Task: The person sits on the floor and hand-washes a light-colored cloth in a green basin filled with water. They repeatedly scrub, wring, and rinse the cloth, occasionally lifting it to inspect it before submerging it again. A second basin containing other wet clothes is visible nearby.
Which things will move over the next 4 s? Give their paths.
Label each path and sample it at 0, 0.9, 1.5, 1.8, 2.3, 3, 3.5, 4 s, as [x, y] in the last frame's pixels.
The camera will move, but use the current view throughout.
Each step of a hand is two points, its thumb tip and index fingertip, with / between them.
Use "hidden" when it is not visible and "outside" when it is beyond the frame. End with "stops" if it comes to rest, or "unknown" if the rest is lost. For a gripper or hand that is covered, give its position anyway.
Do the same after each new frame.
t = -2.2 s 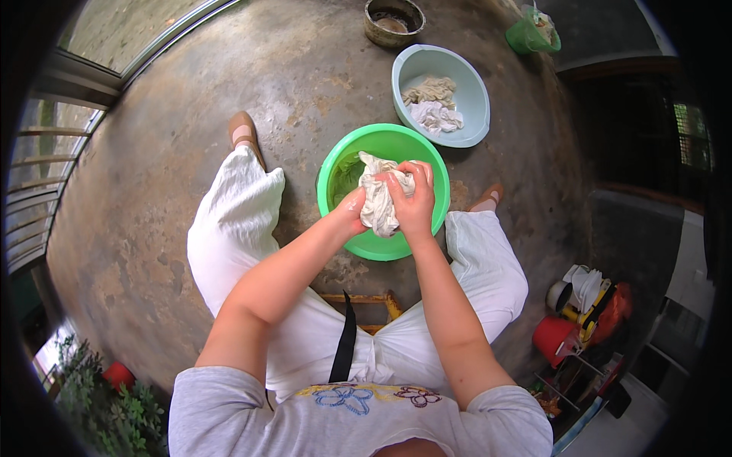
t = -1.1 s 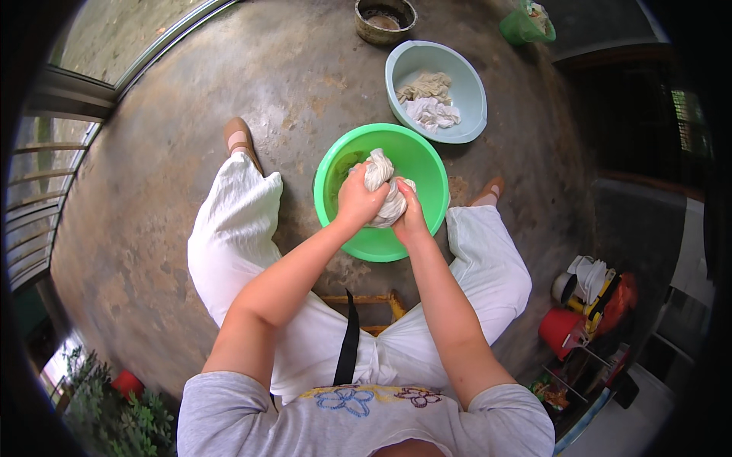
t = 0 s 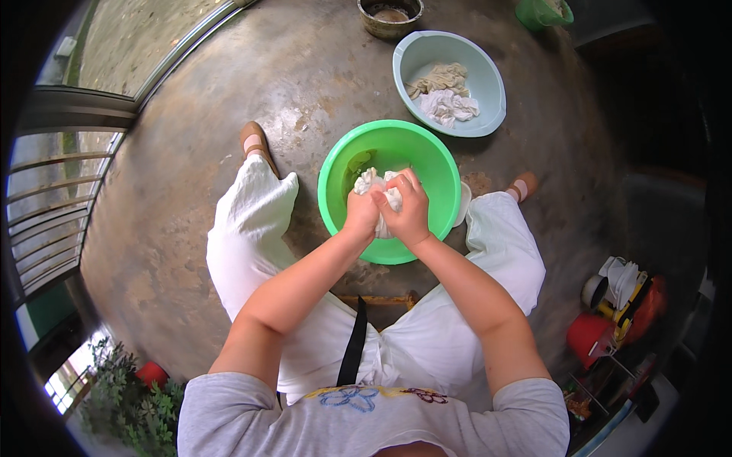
off-white wet cloth: [379, 194] [442, 127] [424, 79] stops
beige elastic-waist pants: [344, 177] [344, 177] [386, 191] [387, 202] [385, 191] [392, 174] [390, 176] [388, 204]
left hand: [383, 181]/[387, 181] [379, 153]/[385, 154] [374, 209]/[377, 182] [376, 216]/[373, 196] [372, 188]/[369, 176] [388, 189]/[383, 174] [377, 188]/[379, 172] [370, 226]/[390, 157]
right hand: [373, 194]/[390, 188] [485, 104]/[473, 106] [393, 201]/[393, 174] [388, 212]/[391, 194] [379, 206]/[402, 185] [388, 188]/[402, 172] [384, 191]/[399, 178] [399, 188]/[404, 195]

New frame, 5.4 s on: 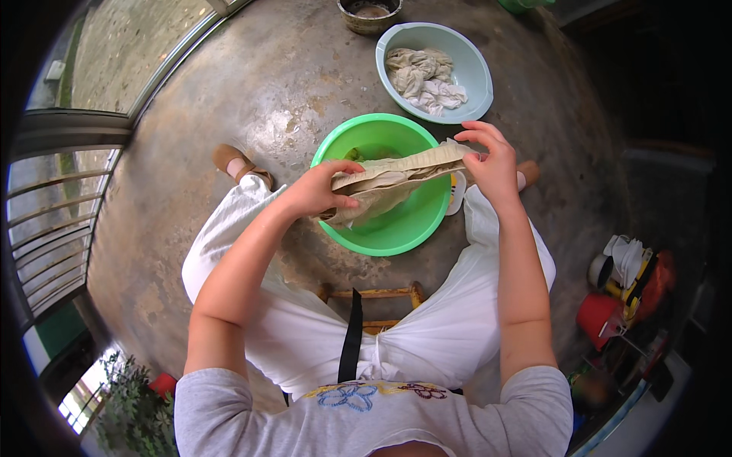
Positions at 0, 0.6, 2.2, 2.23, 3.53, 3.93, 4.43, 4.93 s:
beige elastic-waist pants: [389, 183] [376, 170] [421, 173] [419, 173] [388, 176] [384, 178] [389, 180] [394, 177]
left hand: [354, 204]/[360, 170] [320, 143]/[324, 138] [408, 204]/[403, 151] [411, 206]/[405, 152] [385, 182]/[379, 136] [355, 145]/[371, 143] [368, 169]/[368, 163] [368, 168]/[374, 164]
right hand: [474, 152]/[461, 136] [445, 169]/[441, 159] [445, 143]/[431, 134] [439, 146]/[425, 137] [406, 194]/[405, 181] [407, 208]/[407, 162] [421, 166]/[404, 153] [435, 154]/[413, 139]

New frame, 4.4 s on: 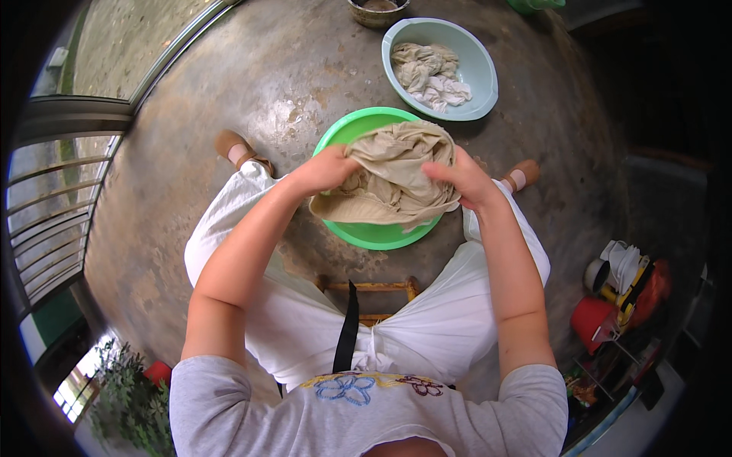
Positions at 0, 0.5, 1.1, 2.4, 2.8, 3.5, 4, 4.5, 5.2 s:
beige elastic-waist pants: [391, 175] [396, 172] [379, 177] [393, 167] [427, 170] [380, 151] [376, 158] [384, 164] [379, 165]
left hand: [370, 163]/[370, 157] [370, 162]/[376, 158] [362, 142]/[374, 144] [408, 209]/[413, 187] [418, 216]/[417, 189] [374, 148]/[387, 141] [371, 157]/[383, 147] [369, 156]/[377, 156] [383, 161]/[390, 157]
right hand: [423, 162]/[406, 148] [438, 151]/[417, 135] [407, 174]/[395, 161] [386, 193]/[379, 185] [406, 166]/[408, 150] [430, 140]/[412, 128] [394, 157]/[395, 156] [437, 138]/[433, 139] [421, 142]/[423, 145]

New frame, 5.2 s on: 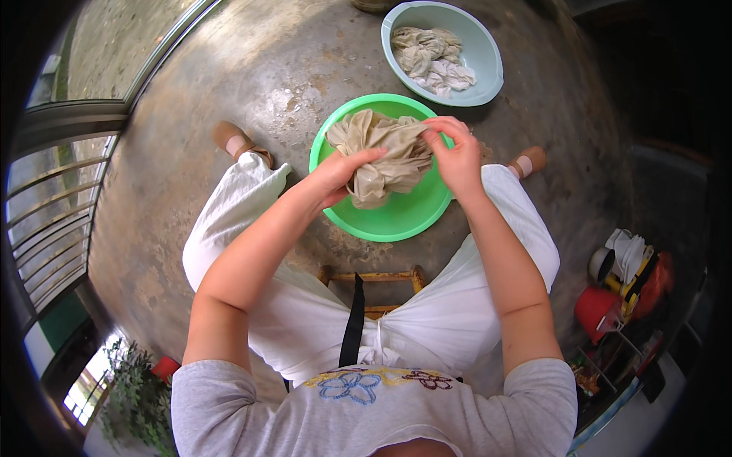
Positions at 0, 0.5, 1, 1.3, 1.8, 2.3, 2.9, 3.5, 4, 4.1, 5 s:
beige elastic-waist pants: [380, 154] [379, 153] [412, 159] [372, 162] [431, 166] [385, 152] [405, 158] [386, 169] [390, 161] [376, 154] [370, 145]
left hand: [384, 150]/[391, 145] [365, 150]/[378, 147] [360, 196]/[352, 176] [403, 175]/[388, 170] [383, 151]/[390, 151] [388, 152]/[389, 128] [351, 137]/[359, 131] [371, 175]/[375, 147] [357, 132]/[383, 136] [345, 118]/[375, 120] [344, 146]/[373, 112]
right hand: [424, 130]/[426, 133] [441, 127]/[462, 109] [468, 134]/[452, 127] [386, 181]/[395, 148] [471, 162]/[438, 124] [414, 178]/[422, 126] [464, 128]/[441, 120] [410, 164]/[394, 139] [436, 117]/[440, 104] [421, 137]/[429, 116] [405, 151]/[419, 147]

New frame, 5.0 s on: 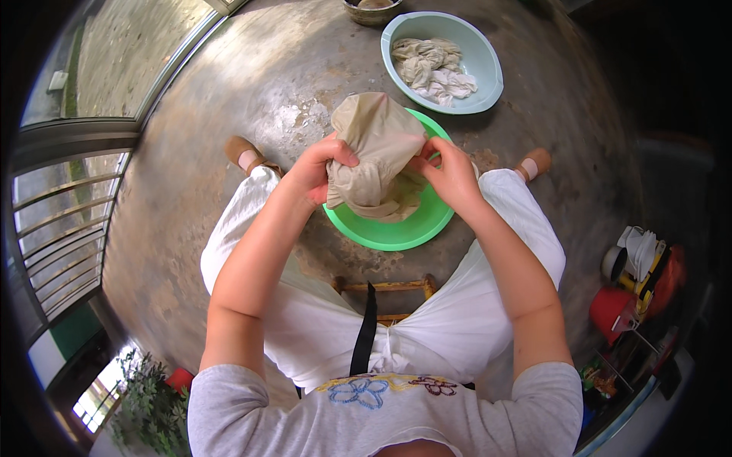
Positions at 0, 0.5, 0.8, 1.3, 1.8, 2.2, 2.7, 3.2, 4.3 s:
beige elastic-waist pants: [375, 158] [411, 183] [419, 187] [425, 192] [417, 181] [417, 186] [426, 187] [431, 179] [384, 179]
left hand: [349, 160]/[376, 126] [409, 224]/[441, 189] [442, 221]/[444, 200] [384, 147]/[383, 147] [421, 207]/[432, 208] [426, 207]/[439, 201] [391, 173]/[402, 165] [405, 187]/[408, 155] [351, 156]/[346, 144]
right hand: [410, 163]/[423, 158] [379, 176]/[380, 153] [398, 141]/[387, 145] [420, 134]/[393, 150] [419, 145]/[398, 149] [410, 138]/[386, 150] [417, 162]/[403, 156] [409, 178]/[413, 143] [378, 165]/[374, 155]

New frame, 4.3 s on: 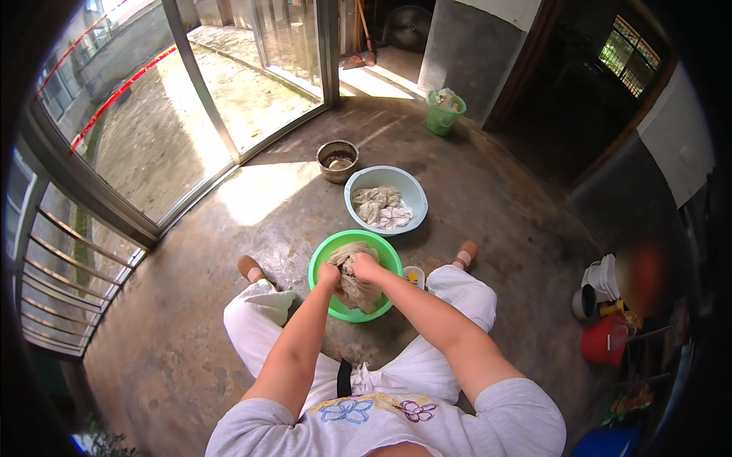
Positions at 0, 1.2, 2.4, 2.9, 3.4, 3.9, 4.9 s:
beige elastic-waist pants: [356, 278] [348, 269] [349, 245] [355, 236] [367, 270] [371, 264] [360, 256]
left hand: [333, 266]/[329, 261] [340, 251]/[344, 236] [303, 202]/[292, 194] [293, 178]/[276, 173] [302, 288]/[307, 281] [330, 271]/[337, 263] [281, 211]/[320, 224]
right hand: [350, 262]/[347, 259] [371, 281]/[374, 280] [406, 193]/[415, 186] [426, 203]/[427, 196] [424, 206]/[410, 204] [439, 203]/[425, 203] [425, 221]/[423, 202]

